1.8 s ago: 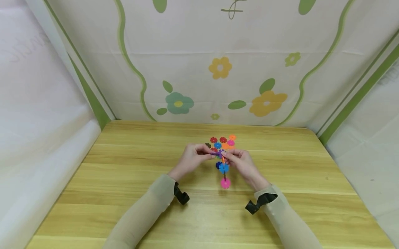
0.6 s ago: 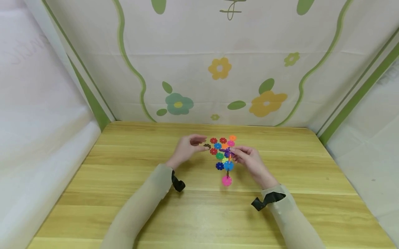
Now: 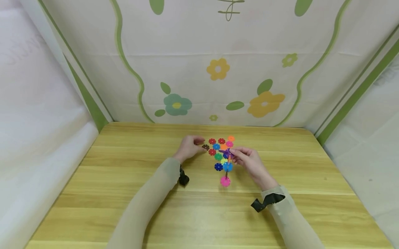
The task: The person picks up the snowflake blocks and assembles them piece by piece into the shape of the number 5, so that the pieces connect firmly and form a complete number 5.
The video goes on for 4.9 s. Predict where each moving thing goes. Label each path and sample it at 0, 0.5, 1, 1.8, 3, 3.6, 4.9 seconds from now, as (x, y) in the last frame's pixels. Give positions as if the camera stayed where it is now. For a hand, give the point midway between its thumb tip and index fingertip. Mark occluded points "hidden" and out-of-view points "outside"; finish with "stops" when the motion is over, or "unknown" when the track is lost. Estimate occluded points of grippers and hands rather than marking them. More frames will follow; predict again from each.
brown snowflake block: (206, 147) (206, 148) (205, 148) (207, 153) (210, 156) (210, 156) (214, 154)
left hand: (206, 145) (207, 149) (205, 149) (208, 150) (211, 153) stops
right hand: (231, 152) (231, 152) (231, 153) (229, 154) (224, 156) (223, 162) (222, 157)

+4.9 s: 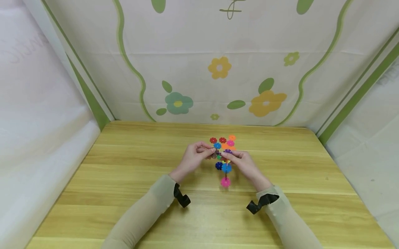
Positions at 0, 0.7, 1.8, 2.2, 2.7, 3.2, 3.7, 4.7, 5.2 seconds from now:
multicolored snowflake block assembly: (227, 164) (232, 161) (234, 161) (234, 161) (235, 161) (235, 161) (234, 162) (234, 163) (234, 165)
brown snowflake block: (214, 152) (220, 148) (222, 147) (222, 148) (223, 148) (224, 149) (222, 150) (221, 153) (221, 154)
left hand: (214, 151) (210, 143) (217, 152) (217, 154) (216, 153) (211, 150) (209, 151) (213, 155) (213, 156)
right hand: (223, 156) (229, 154) (231, 153) (231, 153) (232, 153) (233, 154) (231, 155) (225, 152) (223, 154)

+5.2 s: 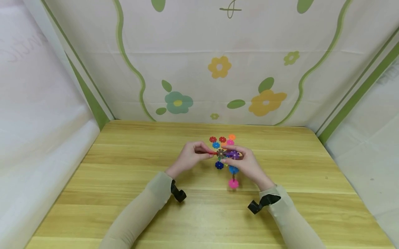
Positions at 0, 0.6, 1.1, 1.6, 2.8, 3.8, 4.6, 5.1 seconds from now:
multicolored snowflake block assembly: (234, 165) (234, 166) (234, 167) (234, 167) (244, 160) (244, 162) (243, 163) (241, 165)
brown snowflake block: (221, 154) (221, 155) (221, 156) (220, 156) (233, 149) (233, 150) (230, 152) (228, 153)
red snowflake block: (212, 154) (213, 154) (213, 155) (213, 156) (226, 147) (226, 148) (223, 151) (221, 152)
dark blue snowflake block: (219, 165) (219, 165) (219, 165) (219, 165) (220, 165) (216, 165) (211, 150) (213, 149)
left hand: (213, 156) (213, 157) (214, 159) (214, 158) (221, 165) (219, 166) (210, 150) (211, 150)
right hand: (222, 154) (222, 157) (222, 158) (221, 159) (233, 151) (234, 152) (231, 154) (229, 155)

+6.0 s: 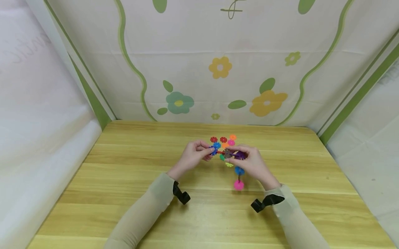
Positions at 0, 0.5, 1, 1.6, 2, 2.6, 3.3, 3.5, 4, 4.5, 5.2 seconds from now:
multicolored snowflake block assembly: (239, 165) (239, 165) (239, 164) (238, 161) (239, 160) (236, 158) (208, 154) (205, 152) (202, 151) (193, 147) (199, 149)
brown snowflake block: (228, 154) (227, 153) (226, 153) (225, 152) (225, 152) (222, 156) (196, 158) (194, 157) (192, 154) (184, 152) (192, 155)
red snowflake block: (221, 152) (220, 153) (220, 153) (218, 151) (219, 151) (216, 159) (193, 163) (191, 161) (188, 158) (183, 156) (191, 159)
dark blue snowflake block: (213, 150) (213, 151) (213, 151) (212, 150) (212, 150) (210, 161) (189, 167) (188, 166) (185, 163) (181, 160) (191, 163)
left hand: (212, 150) (212, 152) (213, 153) (211, 151) (212, 152) (210, 164) (189, 171) (188, 169) (186, 165) (181, 163) (192, 167)
right hand: (227, 155) (225, 155) (226, 155) (228, 151) (229, 151) (225, 151) (201, 149) (198, 148) (200, 144) (224, 147) (229, 166)

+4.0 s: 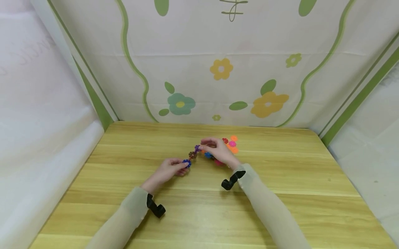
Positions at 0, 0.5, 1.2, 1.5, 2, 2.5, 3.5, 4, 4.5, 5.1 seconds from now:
multicolored snowflake block assembly: (203, 152) (194, 148) (200, 149) (201, 149) (201, 149) (201, 148) (196, 143) (195, 141) stops
dark blue snowflake block: (186, 163) (182, 161) (192, 164) (191, 162) (194, 164) (194, 164) (194, 162) stops
yellow snowflake block: (230, 164) (230, 164) (229, 165) (226, 168) (206, 163) (202, 164) (200, 161) stops
right hand: (201, 145) (225, 148) (230, 167) (227, 169) (209, 165) (204, 165) (203, 161) (222, 152) (232, 153) (229, 158)

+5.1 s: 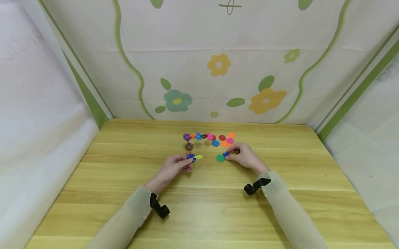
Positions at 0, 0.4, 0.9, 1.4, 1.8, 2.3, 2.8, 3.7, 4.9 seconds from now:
multicolored snowflake block assembly: (193, 137) (193, 137) (194, 137) (194, 136) (195, 137) (195, 136) (195, 137) (191, 139) (189, 163)
brown snowflake block: (189, 147) (190, 147) (189, 146) (191, 146) (190, 147) (191, 147) (191, 148) (190, 148) (190, 168)
red snowflake block: (190, 152) (191, 152) (191, 153) (192, 152) (192, 153) (192, 153) (192, 153) (192, 153) (195, 170)
dark blue snowflake block: (191, 158) (192, 159) (192, 158) (192, 159) (193, 159) (193, 159) (194, 159) (194, 159) (201, 171)
yellow snowflake block: (198, 157) (199, 157) (199, 157) (200, 157) (200, 158) (200, 157) (200, 158) (201, 157) (203, 165)
dark blue snowflake block: (226, 155) (226, 155) (215, 154) (208, 157) (208, 157) (206, 157) (206, 157) (206, 156) (204, 160)
left hand: (191, 162) (191, 163) (191, 163) (192, 163) (192, 163) (193, 163) (194, 163) (195, 163) (200, 157)
right hand: (227, 156) (226, 154) (217, 153) (210, 157) (210, 156) (209, 156) (208, 157) (207, 154) (205, 156)

